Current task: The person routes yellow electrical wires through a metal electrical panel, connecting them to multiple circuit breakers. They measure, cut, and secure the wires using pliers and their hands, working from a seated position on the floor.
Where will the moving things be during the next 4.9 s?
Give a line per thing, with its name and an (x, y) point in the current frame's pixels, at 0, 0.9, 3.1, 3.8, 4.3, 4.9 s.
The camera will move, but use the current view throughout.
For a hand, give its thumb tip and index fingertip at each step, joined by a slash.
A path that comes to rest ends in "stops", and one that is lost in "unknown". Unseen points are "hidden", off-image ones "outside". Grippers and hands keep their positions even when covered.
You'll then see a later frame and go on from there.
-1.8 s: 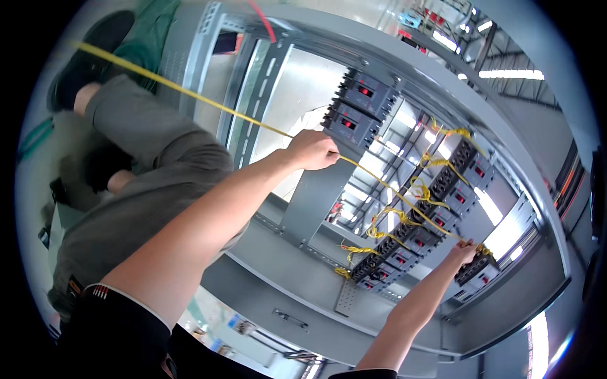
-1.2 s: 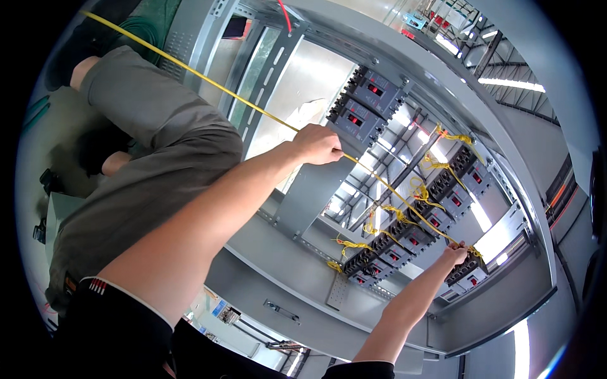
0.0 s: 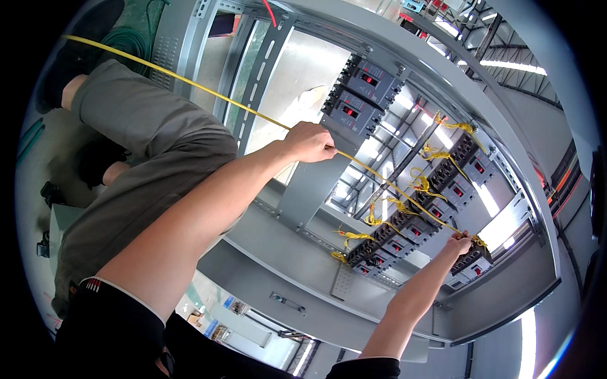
long yellow wire: (345, 155) (305, 216) (370, 236) (297, 254) (277, 223) (369, 216)
left hand: (332, 152)/(326, 152) (267, 144)/(273, 143) unknown
right hand: (468, 233)/(467, 233) (292, 277)/(286, 265) (308, 259)/(299, 258) (295, 277)/(294, 274) (274, 234)/(270, 227) (360, 248)/(353, 241)

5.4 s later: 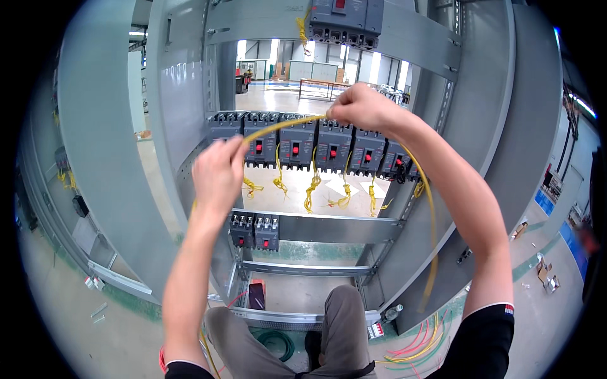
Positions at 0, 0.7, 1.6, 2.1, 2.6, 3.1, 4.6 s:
long yellow wire: (287, 123) (278, 50) (286, 95) (280, 115) (278, 116) (282, 116) (287, 113)
left hand: (243, 147)/(241, 142) (242, 59)/(240, 61) (253, 98)/(248, 97) (245, 118)/(242, 116) (246, 120)/(242, 118) (254, 116)/(247, 112) (259, 117)/(256, 114)
right hand: (331, 118)/(336, 123) (314, 51)/(318, 52) (317, 97)/(321, 100) (311, 117)/(314, 118) (311, 118)/(313, 119) (313, 117)/(315, 116) (319, 114)/(325, 114)

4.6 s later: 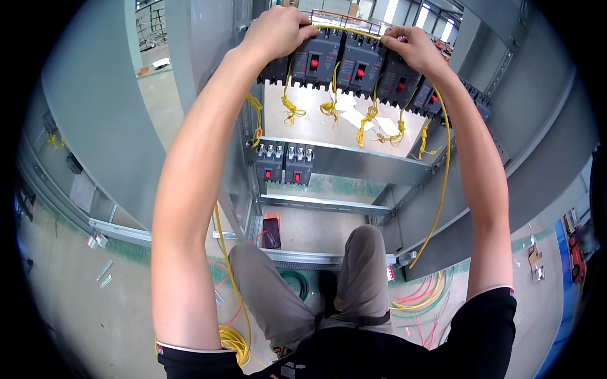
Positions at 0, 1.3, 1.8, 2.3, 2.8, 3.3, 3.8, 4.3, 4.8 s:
long yellow wire: (347, 30) (342, 31) (335, 30) (345, 33) (354, 35) (352, 30) (348, 32) (334, 30) (331, 31)
left hand: (315, 29)/(308, 26) (308, 21)/(304, 22) (301, 22)/(302, 19) (315, 35)/(306, 27) (324, 28)/(313, 25) (328, 27)/(318, 24) (313, 34)/(309, 23) (294, 40)/(292, 24) (287, 41)/(282, 29)

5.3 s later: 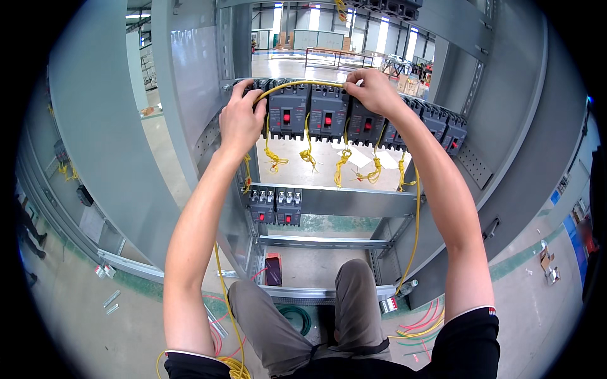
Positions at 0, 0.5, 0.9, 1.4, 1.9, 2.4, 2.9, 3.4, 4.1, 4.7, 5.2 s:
long yellow wire: (302, 81) (304, 82) (304, 82) (303, 79) (302, 80) (312, 78) (313, 80) (309, 79) (314, 72) (329, 217) (336, 192)
left hand: (263, 100)/(260, 93) (263, 99)/(261, 94) (262, 98)/(260, 94) (262, 93)/(260, 89) (267, 95)/(262, 89) (274, 83)/(271, 78) (273, 83)/(273, 82) (271, 82)/(268, 79) (274, 85)/(270, 91) (322, 222)/(321, 216) (321, 206)/(319, 198)
right hand: (347, 87)/(349, 85) (346, 86)/(347, 86) (346, 86)/(346, 86) (344, 83)/(347, 80) (348, 84)/(352, 83) (351, 85)/(355, 85) (351, 87)/(354, 86) (347, 86)/(350, 84) (359, 84)/(362, 82) (342, 219)/(337, 212) (358, 189)/(360, 187)

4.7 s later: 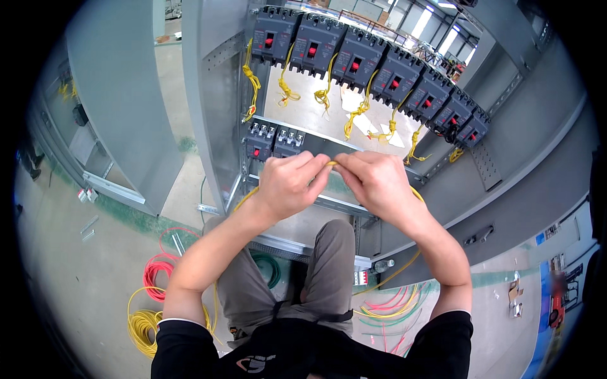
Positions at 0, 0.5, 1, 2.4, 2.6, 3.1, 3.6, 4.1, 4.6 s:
long yellow wire: (332, 164) (345, 140) outside (361, 4) outside (304, 216) (300, 233) (246, 246) (261, 273)
left hand: (323, 167)/(324, 160) (326, 151)/(325, 142) (340, 58)/(337, 53) (348, 57)/(343, 64) (337, 58)/(332, 65) (287, 221)/(285, 221) (295, 236)/(293, 234) (232, 319)/(232, 318) (259, 345)/(253, 345)
right hand: (345, 169)/(342, 160) (370, 142)/(372, 141) outside outside outside (326, 223)/(327, 211) (308, 232)/(304, 228) (296, 222)/(296, 219) (305, 256)/(303, 253)

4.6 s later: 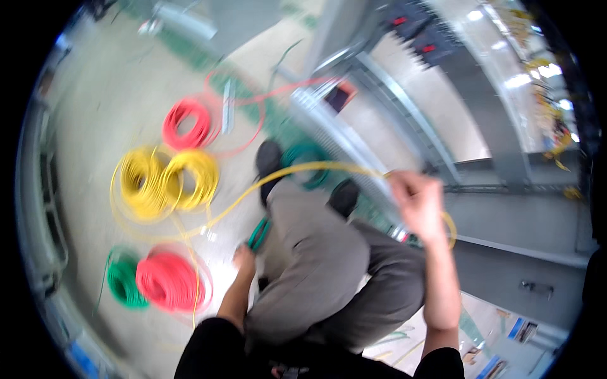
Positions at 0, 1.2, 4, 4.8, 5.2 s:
long yellow wire: (322, 165) (435, 204) hidden (385, 46) (388, 36)
green-handled pliers: (256, 237) (320, 217) (262, 233) stops
left hand: (248, 249)/(242, 245) (343, 209)/(335, 216) (465, 158)/(457, 116) (327, 33)/(321, 6) (320, 27)/(313, 11)
right hand: (396, 179)/(394, 174) (365, 152)/(365, 151) unknown

